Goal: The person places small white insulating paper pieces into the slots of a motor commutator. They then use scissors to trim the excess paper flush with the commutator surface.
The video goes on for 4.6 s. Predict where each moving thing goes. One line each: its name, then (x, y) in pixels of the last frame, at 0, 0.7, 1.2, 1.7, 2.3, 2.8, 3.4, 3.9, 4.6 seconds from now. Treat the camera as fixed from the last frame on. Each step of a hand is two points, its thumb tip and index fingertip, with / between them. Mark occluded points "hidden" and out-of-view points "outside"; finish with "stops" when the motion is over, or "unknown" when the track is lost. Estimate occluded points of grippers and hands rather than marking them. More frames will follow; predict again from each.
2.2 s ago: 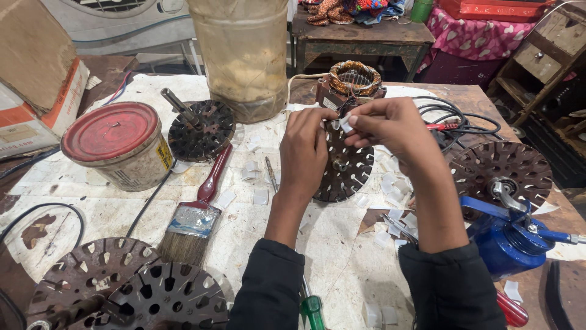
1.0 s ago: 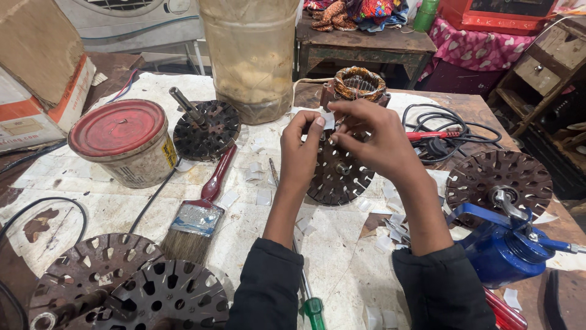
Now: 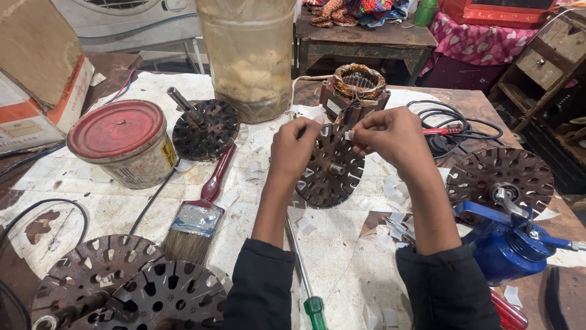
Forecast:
small white insulating paper piece: (349, 135) (341, 128) (341, 127) (337, 125) (336, 124) (337, 123) (329, 128) (330, 129) (325, 130)
left hand: (322, 121)/(319, 134) (325, 120)/(338, 125) (324, 121)/(337, 129) (324, 122)/(336, 130) (324, 121)/(336, 128) (324, 120)/(336, 127) (321, 121)/(335, 129) (324, 120)/(323, 115) (332, 133)/(319, 130)
right hand: (357, 135)/(355, 136) (350, 125)/(350, 127) (348, 126)/(349, 128) (347, 125)/(350, 124) (345, 124)/(348, 124) (344, 124)/(346, 125) (342, 128)/(356, 119) (337, 133)/(327, 126) (328, 133)/(325, 129)

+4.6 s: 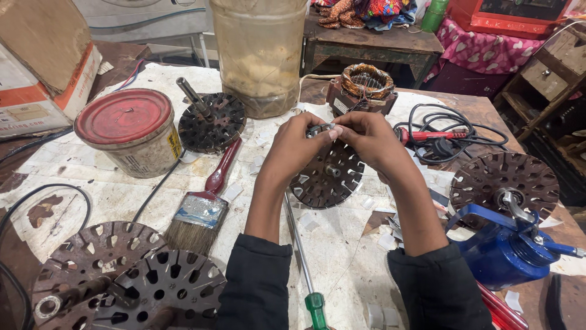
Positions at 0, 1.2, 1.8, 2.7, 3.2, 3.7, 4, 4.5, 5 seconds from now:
left hand: (337, 131)/(324, 128) (334, 126)/(325, 125) (321, 112)/(326, 126) (318, 130)/(325, 134) (316, 131)/(315, 140) (316, 127)/(314, 139) (316, 128)/(316, 136) stops

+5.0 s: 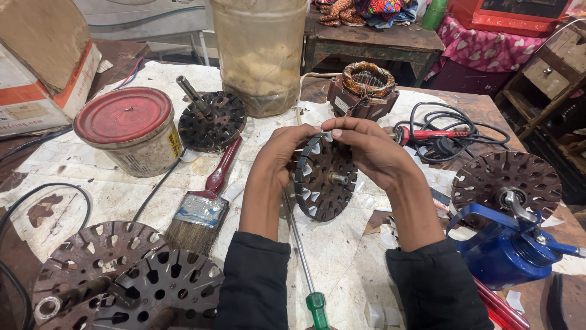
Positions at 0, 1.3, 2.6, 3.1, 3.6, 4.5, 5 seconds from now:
dark slotted metal motor disc with shaft and paper inserts: (326, 175) (329, 175) (330, 174) (327, 179) (303, 162) (303, 162) hidden
left hand: (316, 128)/(318, 135) (319, 127)/(321, 131) (321, 124)/(328, 137) (334, 109)/(319, 123) (380, 115)/(369, 108) outside unknown
right hand: (335, 134)/(325, 128) (338, 129)/(330, 124) (340, 128)/(332, 127) (341, 121)/(332, 114) (428, 141)/(424, 131) unknown

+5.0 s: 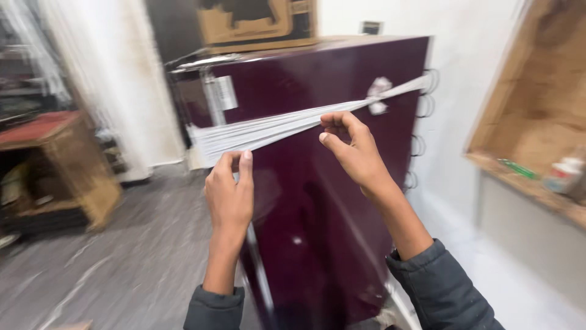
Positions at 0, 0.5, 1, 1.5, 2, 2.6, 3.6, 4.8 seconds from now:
large scissors with dark gray handles: hidden hidden outside outside outside outside (296, 150) outside
left hand: (245, 152)/(244, 157) (378, 123)/(368, 113) (542, 46)/(493, 16) outside outside outside (280, 167)/(272, 158) outside
right hand: (323, 136)/(322, 122) (469, 107)/(480, 86) outside outside outside outside (307, 143)/(296, 132) outside

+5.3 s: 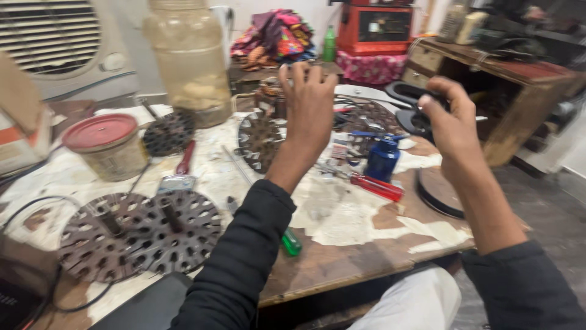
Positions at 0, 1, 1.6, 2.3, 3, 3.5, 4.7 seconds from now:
dark slotted metal motor disc with shaft and paper inserts: (261, 142) (261, 142) (257, 155) (259, 150) (248, 134) (253, 128) (254, 135)
large scissors with dark gray handles: (375, 101) (327, 108) (286, 106) (287, 116) (287, 123) (281, 124) (281, 126)
left hand: (326, 91)/(332, 86) (280, 111)/(244, 74) (243, 128)/(240, 132) (240, 123)/(236, 130) (242, 121)/(234, 121) (254, 123)/(239, 118) (252, 126)/(243, 121)
right hand: (422, 94)/(425, 80) (320, 153)/(331, 119) (269, 144)/(286, 124) (280, 152)/(294, 119) (279, 157)/(289, 124) (285, 167)/(300, 129) (298, 161)/(301, 146)

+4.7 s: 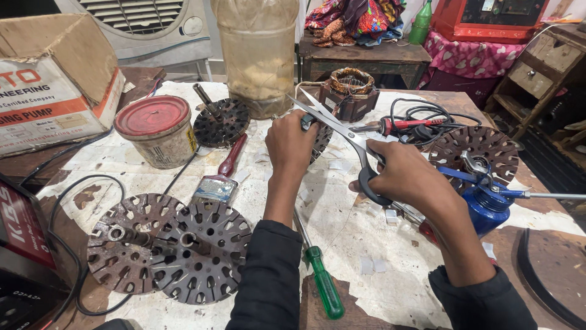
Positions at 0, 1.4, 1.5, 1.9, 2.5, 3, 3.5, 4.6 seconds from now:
dark slotted metal motor disc with shaft and paper inserts: (317, 138) (318, 139) (319, 138) (319, 137) (320, 137) (320, 136) (323, 137) (326, 150)
large scissors with dark gray handles: (352, 136) (349, 135) (351, 134) (350, 133) (357, 138) (354, 134) (357, 137) (369, 177)
left hand: (316, 125)/(307, 117) (316, 127)/(307, 117) (317, 127)/(308, 117) (316, 125)/(307, 118) (319, 125)/(310, 120) (320, 125)/(311, 120) (324, 130)/(318, 119) (338, 129)/(326, 126)
right hand: (363, 183)/(370, 163) (357, 186)/(370, 163) (353, 186)/(370, 165) (378, 175)/(367, 148) (348, 199)/(372, 153) (353, 187)/(373, 166) (347, 198)/(376, 153) (378, 202)/(387, 184)

